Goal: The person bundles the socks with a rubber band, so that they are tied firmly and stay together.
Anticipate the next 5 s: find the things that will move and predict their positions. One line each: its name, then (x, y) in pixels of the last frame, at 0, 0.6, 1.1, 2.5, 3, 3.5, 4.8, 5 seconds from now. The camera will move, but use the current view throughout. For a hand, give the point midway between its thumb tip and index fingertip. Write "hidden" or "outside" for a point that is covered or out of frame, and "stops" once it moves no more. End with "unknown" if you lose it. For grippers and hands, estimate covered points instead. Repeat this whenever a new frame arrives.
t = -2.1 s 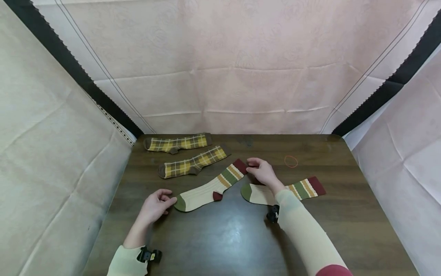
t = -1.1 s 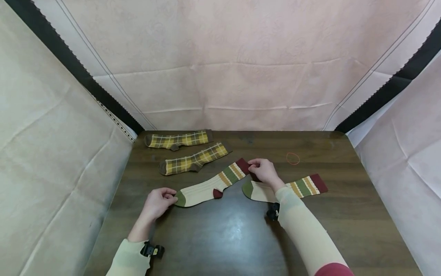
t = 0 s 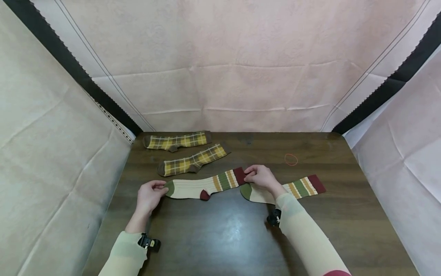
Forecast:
left hand: (165, 186) (165, 183) (166, 181) (197, 176) (224, 183) (234, 186) (243, 190) (243, 190)
right hand: (243, 177) (246, 181) (247, 181) (273, 173) (288, 174) (300, 175) (320, 185) (320, 185)

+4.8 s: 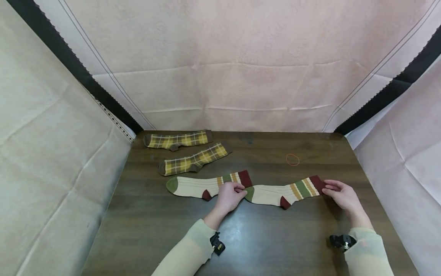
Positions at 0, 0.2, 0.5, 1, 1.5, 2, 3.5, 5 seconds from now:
cream striped sock with green toe: (284, 194) (284, 194) (283, 193) (282, 193) (283, 192) (284, 193) (274, 193) (216, 189)
left hand: (244, 190) (244, 190) (245, 190) (246, 192) (246, 190) (246, 192) (234, 184) (178, 177)
right hand: (322, 186) (322, 186) (322, 186) (322, 188) (323, 189) (322, 189) (313, 188) (261, 180)

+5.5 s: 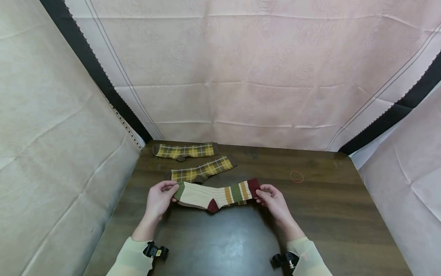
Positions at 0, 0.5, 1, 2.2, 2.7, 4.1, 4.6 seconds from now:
left hand: (176, 184) (177, 183) (177, 185) (174, 188) (173, 192) (169, 187) (165, 180)
right hand: (256, 191) (254, 190) (253, 193) (253, 195) (252, 192) (253, 185) (246, 174)

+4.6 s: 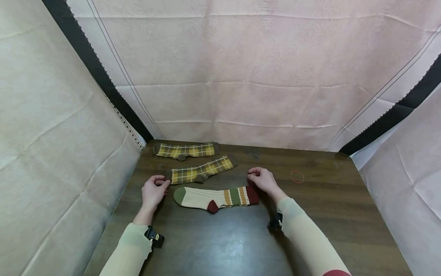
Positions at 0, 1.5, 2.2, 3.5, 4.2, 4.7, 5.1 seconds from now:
right hand: (247, 174) (235, 163) stops

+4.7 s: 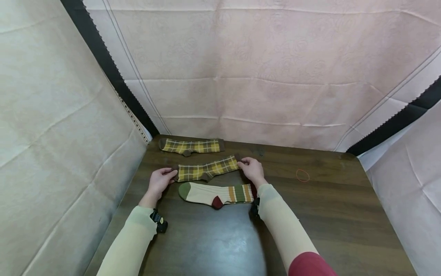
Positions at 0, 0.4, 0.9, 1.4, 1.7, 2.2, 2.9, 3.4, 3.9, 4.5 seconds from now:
yellow plaid sock: (207, 170) (207, 170) (208, 171) (210, 169) (212, 167) (215, 173) (220, 184) (220, 189) stops
left hand: (173, 169) (173, 170) (173, 167) (175, 163) (176, 159) (179, 164) (183, 174) (183, 177) stops
right hand: (238, 162) (239, 164) (242, 165) (245, 164) (249, 163) (254, 168) (260, 178) (260, 184) (257, 186) (258, 190)

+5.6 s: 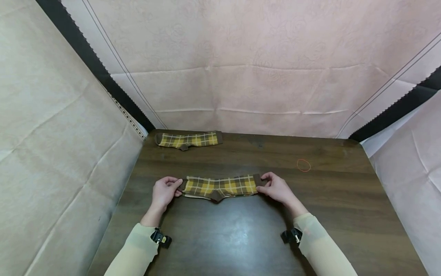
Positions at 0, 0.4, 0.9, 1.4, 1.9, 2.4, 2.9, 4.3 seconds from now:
left hand: (179, 181) (179, 183) (178, 182) (176, 177) (179, 175) (184, 180) (178, 171) (161, 151)
right hand: (258, 184) (257, 182) (256, 179) (256, 177) (256, 178) (256, 181) (251, 170) (222, 146)

